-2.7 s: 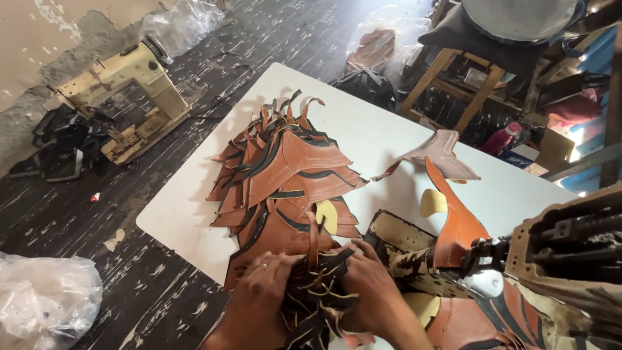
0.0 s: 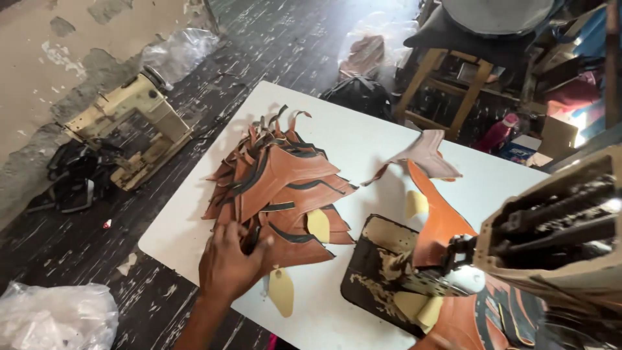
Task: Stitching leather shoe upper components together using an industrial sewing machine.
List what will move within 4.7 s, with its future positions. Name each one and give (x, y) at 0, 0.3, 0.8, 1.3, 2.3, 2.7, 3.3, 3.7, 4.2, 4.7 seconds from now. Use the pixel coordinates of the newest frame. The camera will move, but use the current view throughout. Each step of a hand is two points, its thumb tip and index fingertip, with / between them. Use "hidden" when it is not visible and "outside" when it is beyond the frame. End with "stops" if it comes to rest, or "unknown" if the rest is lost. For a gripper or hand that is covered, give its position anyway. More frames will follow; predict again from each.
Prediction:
bundle of brown leather uppers: (282, 219) (278, 268) (352, 275) (350, 254) (363, 260) (316, 251) (324, 271) (320, 275) (315, 277) (320, 282)
left hand: (274, 241)/(249, 232) (273, 275)/(251, 254) (267, 179)/(239, 154) (287, 235)/(276, 233) (281, 215)/(231, 169) (278, 278)/(270, 251) (314, 327)/(322, 279) (311, 287)/(321, 270) (312, 286)/(318, 266) (314, 305)/(310, 268)
right hand: (391, 345)/(399, 323) (286, 305)/(316, 266) (343, 286)/(345, 258) (358, 276)/(341, 237) (332, 279)/(346, 251) (306, 288)/(321, 261) (326, 305)/(347, 278) (333, 314)/(355, 270) (304, 335)/(357, 270) (322, 325)/(347, 272)

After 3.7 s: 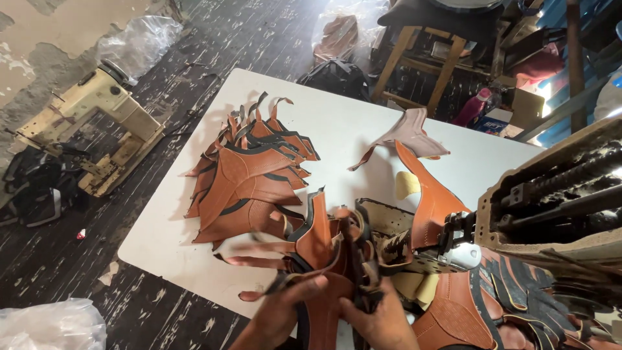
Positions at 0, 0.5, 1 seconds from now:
left hand: (318, 281)/(324, 263) (319, 279)/(322, 260) (325, 298)/(315, 262)
right hand: (342, 305)/(357, 259) (318, 328)/(361, 258) (334, 317)/(351, 262)

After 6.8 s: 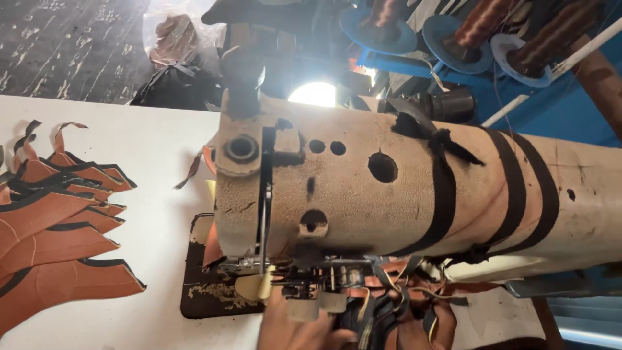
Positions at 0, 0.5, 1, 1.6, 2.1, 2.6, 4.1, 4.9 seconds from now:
bundle of brown leather uppers: hidden (377, 317) (345, 291) stops
brown leather shoe upper: hidden hidden (313, 286) (289, 328) (214, 345) (202, 333) (188, 264) (179, 232)

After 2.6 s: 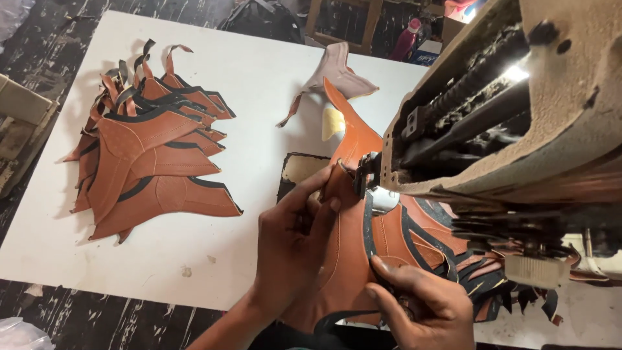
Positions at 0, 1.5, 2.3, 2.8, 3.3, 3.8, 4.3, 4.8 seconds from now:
brown leather shoe upper: (340, 272) (323, 199) (319, 164) (313, 191) (319, 195) (328, 184) (343, 155) (357, 128)
left hand: (335, 204)/(328, 171) (342, 195)/(360, 157) (333, 168)/(350, 153) (322, 199)/(313, 187) (329, 206)/(321, 184) (362, 251)/(316, 197) (346, 234)/(326, 189) (334, 196)/(341, 154)
right hand: (373, 292)/(381, 263) (365, 236)/(361, 217) (398, 248)/(371, 198) (400, 235)/(373, 199) (362, 270)/(364, 251) (378, 252)/(373, 233) (376, 246)/(417, 218) (392, 277)/(444, 241)

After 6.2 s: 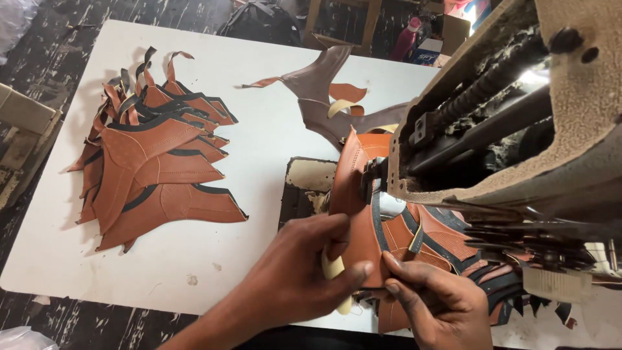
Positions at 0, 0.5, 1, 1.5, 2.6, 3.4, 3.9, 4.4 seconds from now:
brown leather shoe upper: (355, 243) (346, 215) (340, 174) (324, 181) (335, 177) (356, 139) (368, 117) (360, 105)
brown leather shoe upper: hidden hidden hidden hidden hidden (429, 248) (360, 274) (361, 260)
left hand: (364, 267)/(326, 256) (323, 211)/(346, 171) (321, 161)/(344, 131) (313, 189)/(315, 166) (333, 214)/(326, 195) (337, 165)/(331, 135) (334, 150)/(328, 123) (353, 200)/(324, 141)
right hand: (393, 285)/(388, 258) (375, 260)/(371, 238) (372, 240)/(367, 213) (417, 238)/(373, 184) (376, 251)/(372, 234) (383, 278)/(422, 247) (373, 273)/(385, 236) (384, 258)/(386, 236)

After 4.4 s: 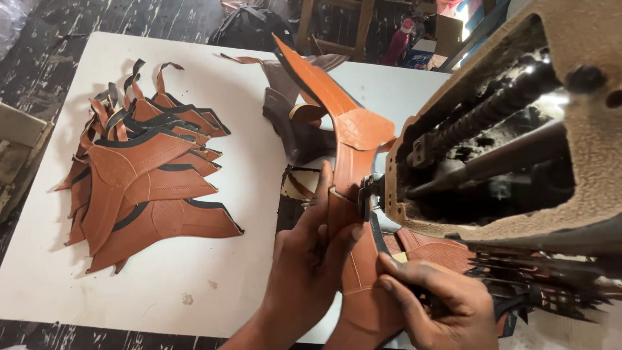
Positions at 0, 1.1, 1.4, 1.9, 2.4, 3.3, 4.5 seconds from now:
brown leather shoe upper: (358, 126) (332, 109) stops
brown leather shoe upper: (364, 287) (344, 236) (335, 214) (329, 192) (313, 213) (333, 190) (359, 144)
left hand: (354, 226)/(321, 163) (330, 230)/(328, 183) (336, 198)/(331, 176) (325, 180)/(330, 156) (311, 233)/(310, 216) (344, 239)/(320, 207) (323, 216)/(325, 184)
right hand: (388, 281)/(389, 258) (377, 280)/(372, 252) (372, 273)/(366, 233) (389, 261)/(370, 221) (389, 259)/(374, 220) (381, 273)/(376, 264) (371, 285)/(379, 249)

